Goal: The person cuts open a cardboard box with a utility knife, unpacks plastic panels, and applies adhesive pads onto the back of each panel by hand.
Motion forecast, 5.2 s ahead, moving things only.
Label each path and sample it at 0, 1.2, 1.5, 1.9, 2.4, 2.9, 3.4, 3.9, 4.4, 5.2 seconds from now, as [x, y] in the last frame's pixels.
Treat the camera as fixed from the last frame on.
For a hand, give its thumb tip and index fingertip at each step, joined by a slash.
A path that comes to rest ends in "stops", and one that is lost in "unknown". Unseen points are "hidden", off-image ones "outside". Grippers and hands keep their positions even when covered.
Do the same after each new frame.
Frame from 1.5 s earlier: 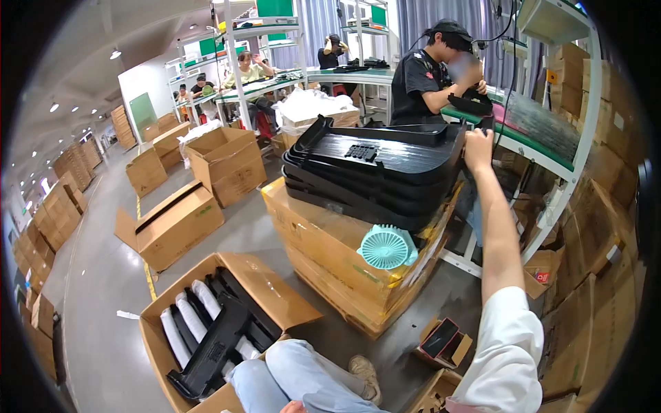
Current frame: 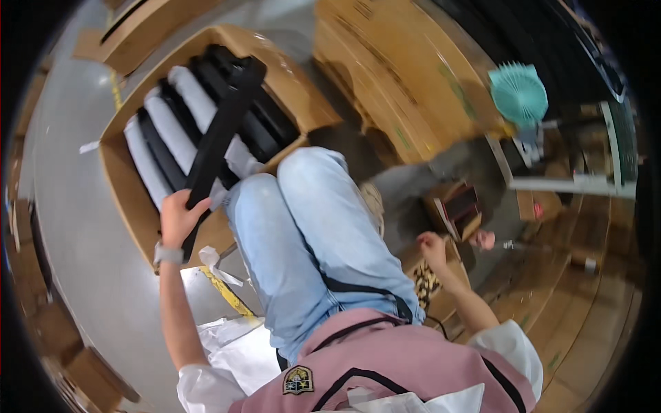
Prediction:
black plastic panel: [220, 141] [294, 208] [311, 215] [317, 220] [329, 229] [300, 271] stops
small black adhesive pad: hidden hidden hidden hidden [451, 231] [362, 283] [345, 275] [335, 269] [339, 277] [326, 256]
left hand: [207, 204]/[194, 208] [293, 285]/[281, 294] [300, 297]/[290, 306] [288, 293]/[278, 298] [319, 283]/[310, 285] [355, 294]/[347, 295] [341, 277]/[335, 279] [336, 274]/[336, 276] [337, 282]/[337, 283] [328, 264]/[330, 264]
right hand: [423, 244]/[420, 240] [412, 239]/[415, 235] [418, 240]/[421, 232] [422, 236]/[425, 235] [454, 230]/[450, 221] [372, 265]/[357, 260] [352, 274]/[357, 269] [344, 276]/[342, 274] [342, 288]/[343, 278] [343, 267]/[333, 261]

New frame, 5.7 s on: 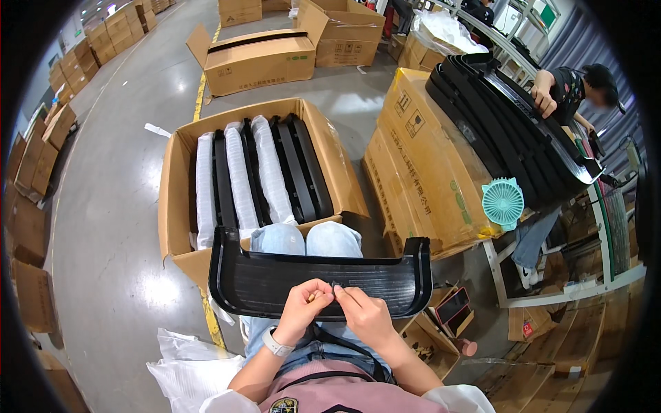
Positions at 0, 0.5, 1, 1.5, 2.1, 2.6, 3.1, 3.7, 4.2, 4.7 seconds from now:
black plastic panel: [322, 280] [322, 280] [322, 280] [322, 280] [322, 280] [342, 269] [453, 214] [575, 138] [537, 112] hidden
small black adhesive pad: [334, 286] [336, 296] [348, 291] [345, 291] [345, 292] [369, 274] [470, 233] hidden hidden hidden
left hand: [333, 294]/[332, 296] [331, 313]/[327, 317] [267, 292]/[264, 292] [269, 293]/[268, 293] [270, 292]/[269, 293] [254, 279]/[251, 285] [269, 339]/[267, 348] [316, 295]/[312, 302] [326, 304]/[321, 313] [289, 249]/[296, 250]
right hand: [346, 302]/[341, 289] [337, 315]/[336, 309] [354, 299]/[356, 294] [348, 301]/[350, 296] [351, 304]/[350, 300] [381, 314]/[396, 307] [479, 286]/[502, 288] [577, 156]/[583, 154] [557, 123]/[560, 122] [424, 274]/[414, 266]

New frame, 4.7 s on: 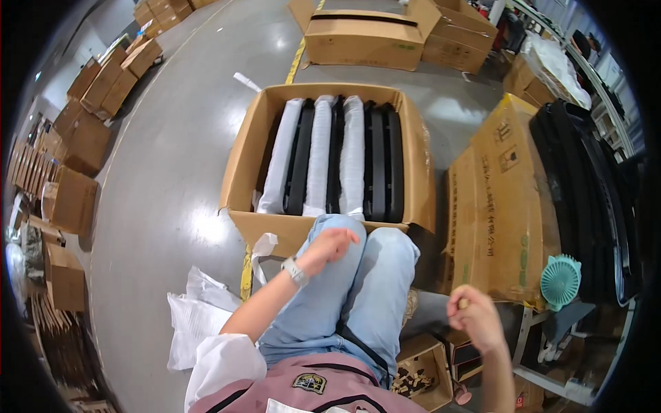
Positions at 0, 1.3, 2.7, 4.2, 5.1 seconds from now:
black plastic panel: [301, 157] [293, 150] [341, 246] [353, 286] [353, 286]
small black adhesive pad: [463, 304] hidden hidden [374, 296] [365, 310]
left hand: [349, 238]/[356, 241] [291, 163]/[282, 170] [323, 319]/[314, 310] [366, 294]/[362, 289] [358, 315]/[356, 311]
right hand: [461, 315]/[455, 304] [408, 321]/[411, 308] [396, 301]/[394, 283] [381, 303]/[382, 296] [368, 317]/[369, 307]

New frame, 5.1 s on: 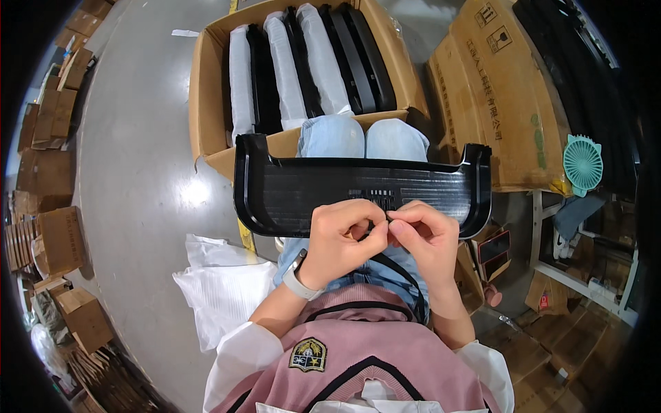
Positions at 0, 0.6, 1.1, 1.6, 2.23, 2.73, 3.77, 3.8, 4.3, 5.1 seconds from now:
black plastic panel: [364, 194] [364, 194] [364, 194] [364, 194] [454, 162] hidden hidden hidden hidden hidden
small black adhesive pad: [388, 218] [396, 196] [393, 198] [391, 195] [434, 168] hidden hidden hidden hidden hidden
left hand: [382, 226]/[378, 222] [304, 205]/[300, 210] [308, 204]/[302, 209] [309, 203]/[304, 208] [352, 267]/[314, 271] [382, 195]/[365, 215] [317, 129]/[323, 138] [312, 123]/[317, 129] [313, 92]/[303, 92] [303, 95]/[301, 98]
right hand: [395, 226]/[392, 212] [404, 209]/[407, 206] [400, 211]/[402, 207] [398, 211]/[400, 207] [496, 240]/[503, 237] unknown

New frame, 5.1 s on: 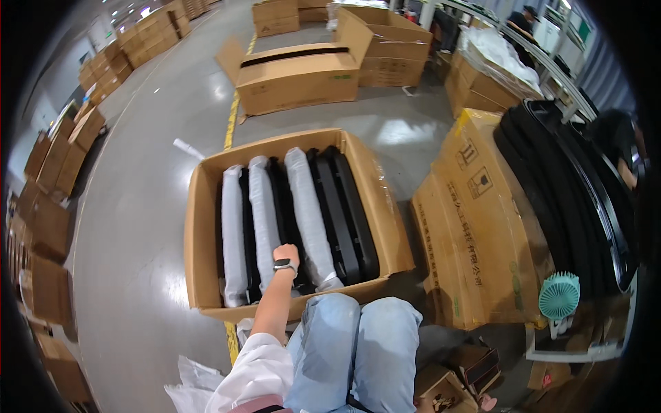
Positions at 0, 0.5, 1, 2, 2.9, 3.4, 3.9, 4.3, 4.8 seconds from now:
black plastic panel: [285, 217] [272, 233] [305, 278] [374, 364] [347, 384] stops
small black adhesive pad: hidden hidden hidden hidden [470, 394] outside outside [387, 401] [368, 398]
left hand: [292, 251]/[291, 253] [257, 252]/[251, 252] [250, 343]/[237, 339] [308, 373]/[308, 369] [420, 412]/[424, 409] outside outside [291, 385]/[290, 387] [297, 386]/[294, 388]
right hand: [409, 403]/[409, 395] [403, 392]/[400, 390] [405, 384]/[402, 382] [396, 384]/[399, 385] [469, 394]/[462, 388] outside/[407, 407] outside/[396, 408] [393, 399]/[395, 396] [375, 400]/[376, 397]

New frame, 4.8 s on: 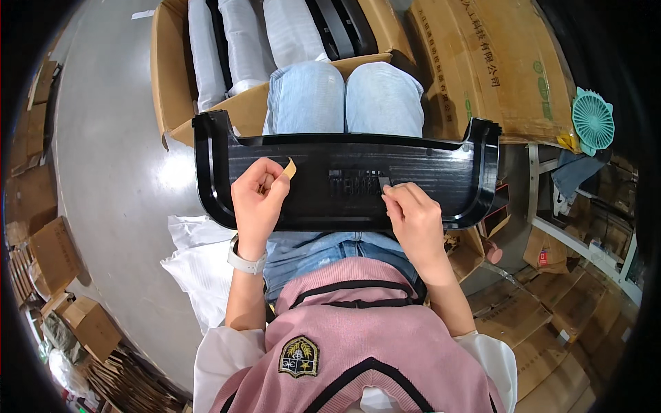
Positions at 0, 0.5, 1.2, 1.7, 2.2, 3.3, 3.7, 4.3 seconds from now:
small black adhesive pad: hidden hidden [416, 198] [408, 190] [397, 180] [396, 212] [388, 178] [405, 173]
left hand: [283, 177]/[280, 181] [283, 177]/[281, 183] [276, 178]/[273, 183] [357, 199]/[340, 203] [390, 174]/[390, 184] [387, 222]/[382, 217] [380, 182]/[367, 191] [396, 177]/[391, 185]
right hand: [389, 197]/[391, 193] [387, 197]/[389, 193] [419, 205]/[414, 185] [400, 198]/[391, 196] [406, 180]/[408, 174] unknown

